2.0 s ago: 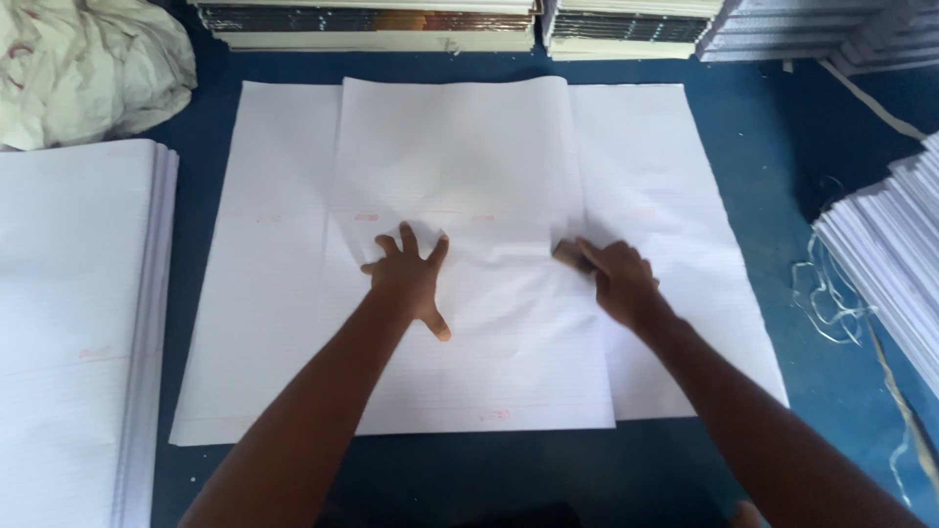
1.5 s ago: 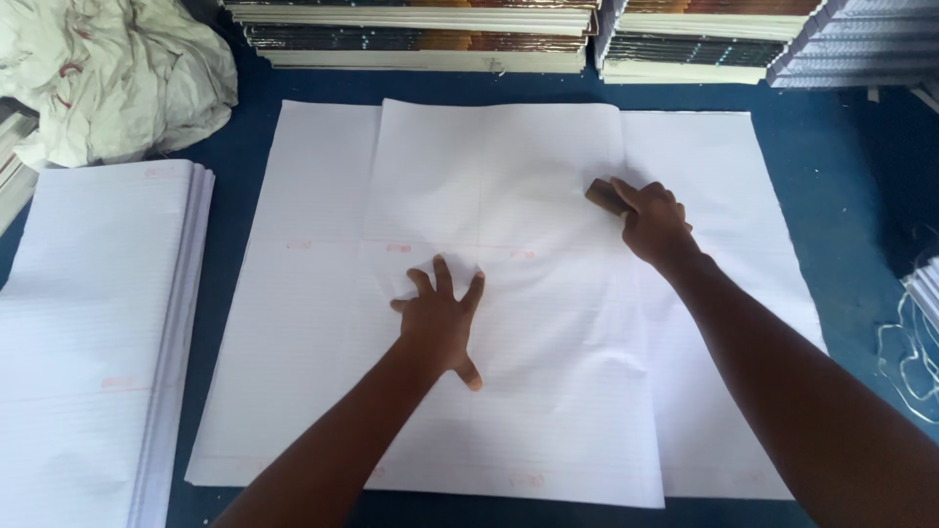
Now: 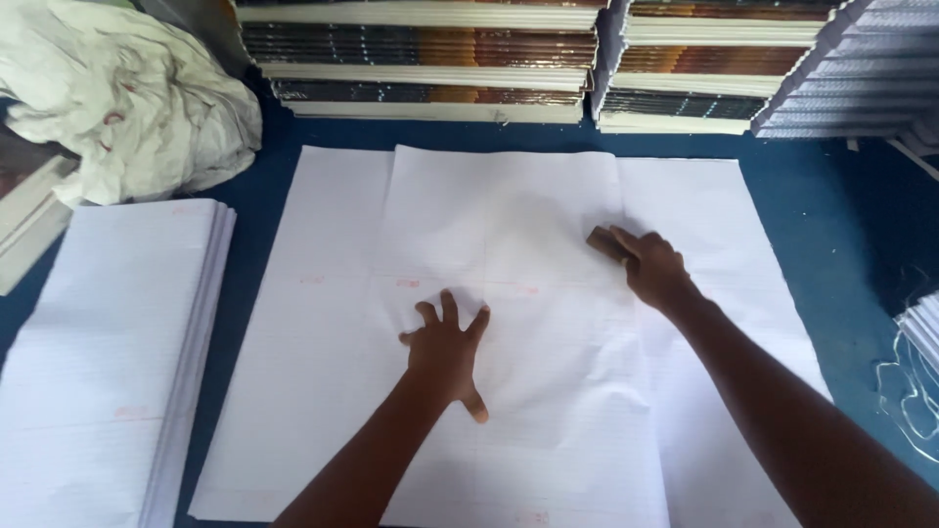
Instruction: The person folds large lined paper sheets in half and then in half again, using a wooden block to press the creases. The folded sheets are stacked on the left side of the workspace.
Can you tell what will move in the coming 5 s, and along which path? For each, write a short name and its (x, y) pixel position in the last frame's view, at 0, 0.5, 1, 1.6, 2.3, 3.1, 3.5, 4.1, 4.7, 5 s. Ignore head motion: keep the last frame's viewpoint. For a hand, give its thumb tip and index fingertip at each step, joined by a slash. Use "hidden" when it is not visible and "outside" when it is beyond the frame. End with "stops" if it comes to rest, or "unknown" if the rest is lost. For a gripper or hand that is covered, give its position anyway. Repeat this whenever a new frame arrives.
wooden block: (612, 246) (634, 308) (719, 324) (735, 347) stops
folded lined paper sheets: (506, 323) (511, 331) (502, 325) (508, 328) (496, 328) (487, 325) (483, 321) (465, 323) stops
left hand: (474, 423)/(481, 305) (475, 429)/(466, 314) (397, 335)/(378, 332) (370, 336)/(360, 327) (395, 340)/(395, 340) (393, 343)/(390, 348) (393, 341)/(393, 332) (390, 334)/(395, 332) (407, 333)/(396, 333) (408, 334)/(396, 328)
right hand: (628, 262)/(612, 228) (652, 327)/(639, 287) (734, 342)/(725, 314) (621, 327)/(631, 322) (560, 293)/(572, 290) (506, 323)/(513, 290) (516, 324)/(533, 280) (479, 333)/(502, 284) (467, 338)/(491, 286) (464, 332)/(496, 279)

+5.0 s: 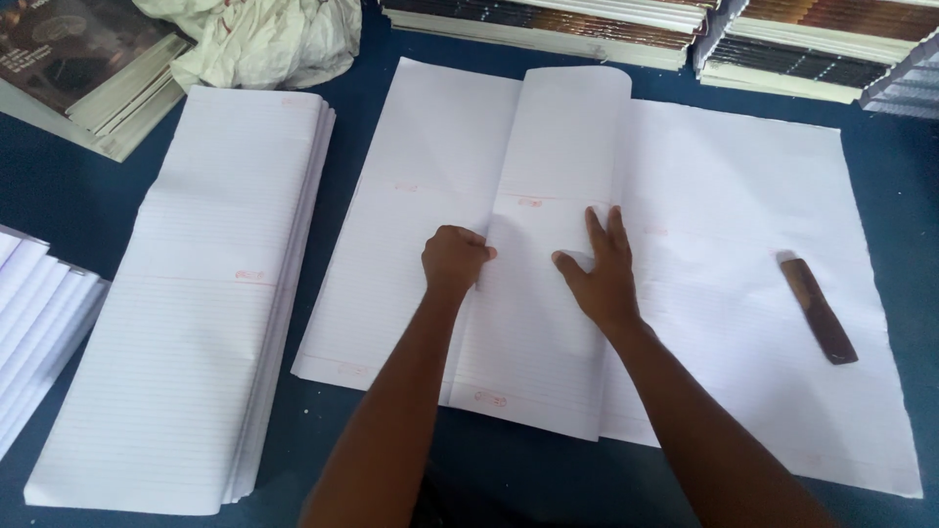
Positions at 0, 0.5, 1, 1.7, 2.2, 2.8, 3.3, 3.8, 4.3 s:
wooden block: (817, 309) (817, 309) (817, 309) (817, 309) (817, 309) (817, 309) (803, 302) (779, 289) (600, 285)
left hand: (494, 253)/(482, 247) (494, 255)/(482, 248) (489, 255)/(481, 250) (489, 253)/(498, 220) (535, 255)/(513, 216) (554, 258)/(534, 213) stops
right hand: (555, 257)/(592, 211) (557, 263)/(594, 215) (554, 269)/(590, 219) (553, 271)/(586, 225) (540, 280)/(587, 229) (638, 270)/(642, 229) (797, 313)/(819, 310) (778, 307)/(786, 303) (608, 301)/(597, 266)

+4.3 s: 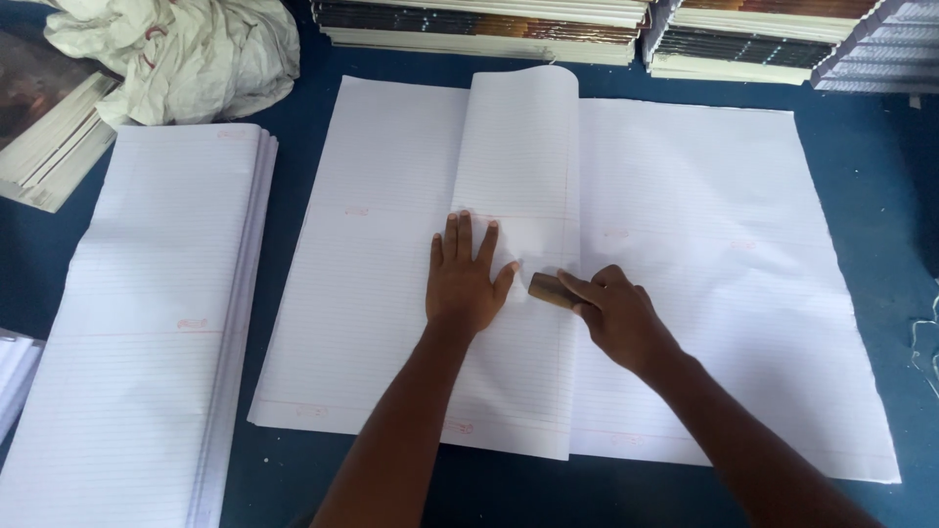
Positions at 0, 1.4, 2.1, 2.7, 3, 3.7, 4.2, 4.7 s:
wooden block: (559, 292) (570, 160) (572, 112) (575, 88) (572, 115) (559, 263) (566, 291) (564, 286)
left hand: (514, 265)/(489, 222) (519, 271)/(502, 229) (518, 268)/(502, 226) (520, 265)/(504, 226) (519, 266)/(501, 223) (518, 268)/(498, 222) (482, 285)/(444, 255) (450, 317)/(427, 327)
right hand: (572, 306)/(558, 271) (580, 184)/(573, 149) (585, 136)/(581, 107) (589, 111)/(590, 87) (585, 136)/(581, 107) (577, 282)/(562, 247) (578, 303)/(568, 263) (573, 295)/(568, 257)

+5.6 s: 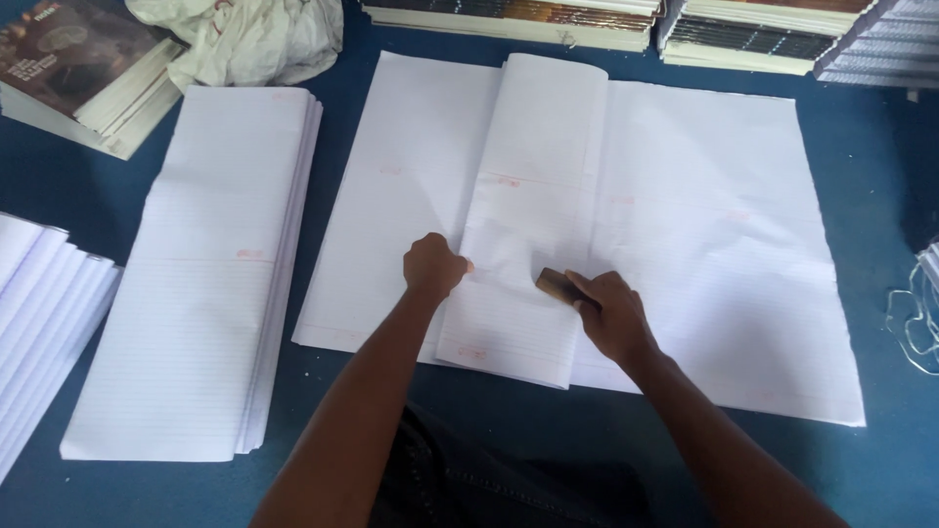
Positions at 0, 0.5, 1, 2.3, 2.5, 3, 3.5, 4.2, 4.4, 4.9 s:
wooden block: (565, 289) (564, 316) (567, 275) (571, 351) (568, 352) (569, 306) (570, 297) (567, 343) (567, 310) (575, 206)
left hand: (470, 267)/(448, 266) (468, 267)/(445, 265) (470, 264)/(450, 269) (478, 267)/(453, 266) (477, 261)/(452, 238) (472, 261)/(473, 227) (476, 313)/(471, 227) (473, 326)/(471, 227) (474, 329)/(471, 227) (482, 310)/(474, 228)
right hand: (581, 302)/(565, 270) (572, 334)/(567, 298) (571, 290)/(576, 264) (587, 364)/(572, 330) (583, 365)/(569, 332) (581, 319)/(573, 289) (581, 315)/(578, 283) (571, 357)/(567, 325) (575, 323)/(568, 291) (577, 222)/(578, 194)

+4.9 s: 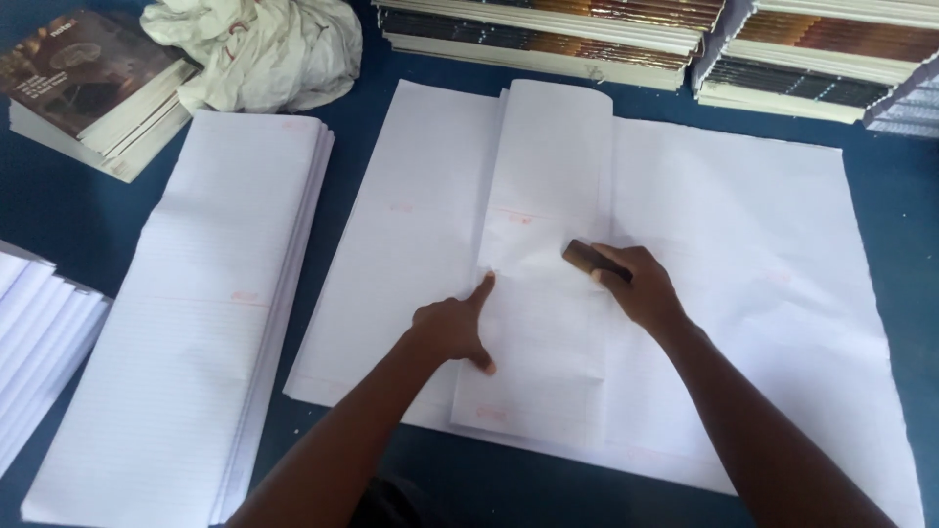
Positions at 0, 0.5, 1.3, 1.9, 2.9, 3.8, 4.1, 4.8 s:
wooden block: (593, 260) (582, 255) (581, 235) (588, 128) (588, 175) (720, 330) (833, 341) (916, 385)
left hand: (487, 369)/(483, 277) (483, 261)/(462, 268) (488, 267)/(467, 269) stops
right hand: (594, 278)/(597, 247) (587, 278)/(591, 252) (595, 267)/(596, 240) (607, 162)/(613, 138) (604, 208)/(606, 183) (711, 329)/(720, 315) (831, 347)/(839, 321) (800, 328)/(820, 304)

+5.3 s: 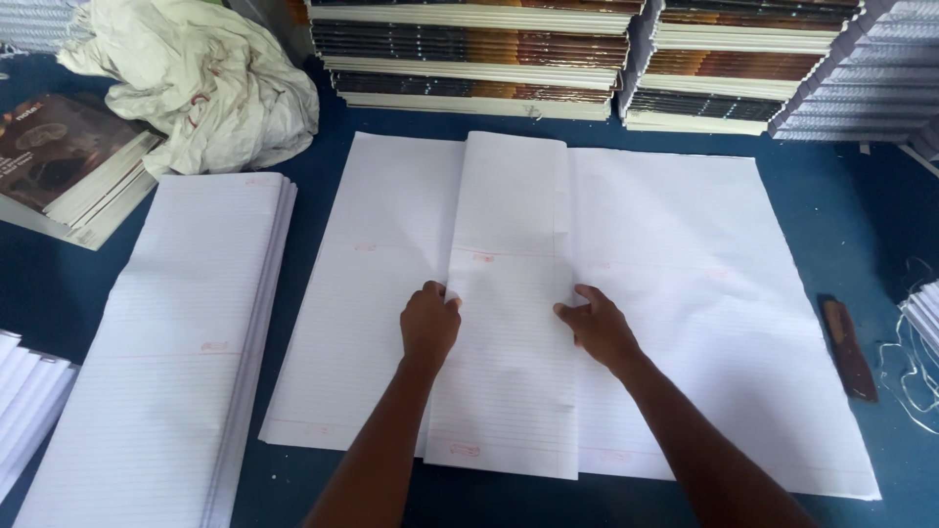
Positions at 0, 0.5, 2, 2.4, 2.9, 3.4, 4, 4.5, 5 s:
folded lined paper sheets: (511, 293) (513, 293) (445, 204) (432, 89) (492, 75) (545, 109) (526, 90) (319, 140) (140, 260)
left hand: (456, 300)/(441, 294) (503, 307)/(467, 277) (389, 277)/(397, 235) (463, 289)/(388, 237) (459, 229)/(419, 183) (479, 278)/(442, 233) (432, 225)/(412, 204) (227, 211)/(213, 193) (53, 294)/(54, 287)
right hand: (557, 309)/(581, 294) (552, 296)/(546, 274) (497, 198)/(510, 184) (507, 41)/(533, 48) (599, 95)/(589, 83) (594, 244)/(592, 218) (549, 252)/(558, 231) (356, 259)/(374, 236) (172, 323)/(208, 302)

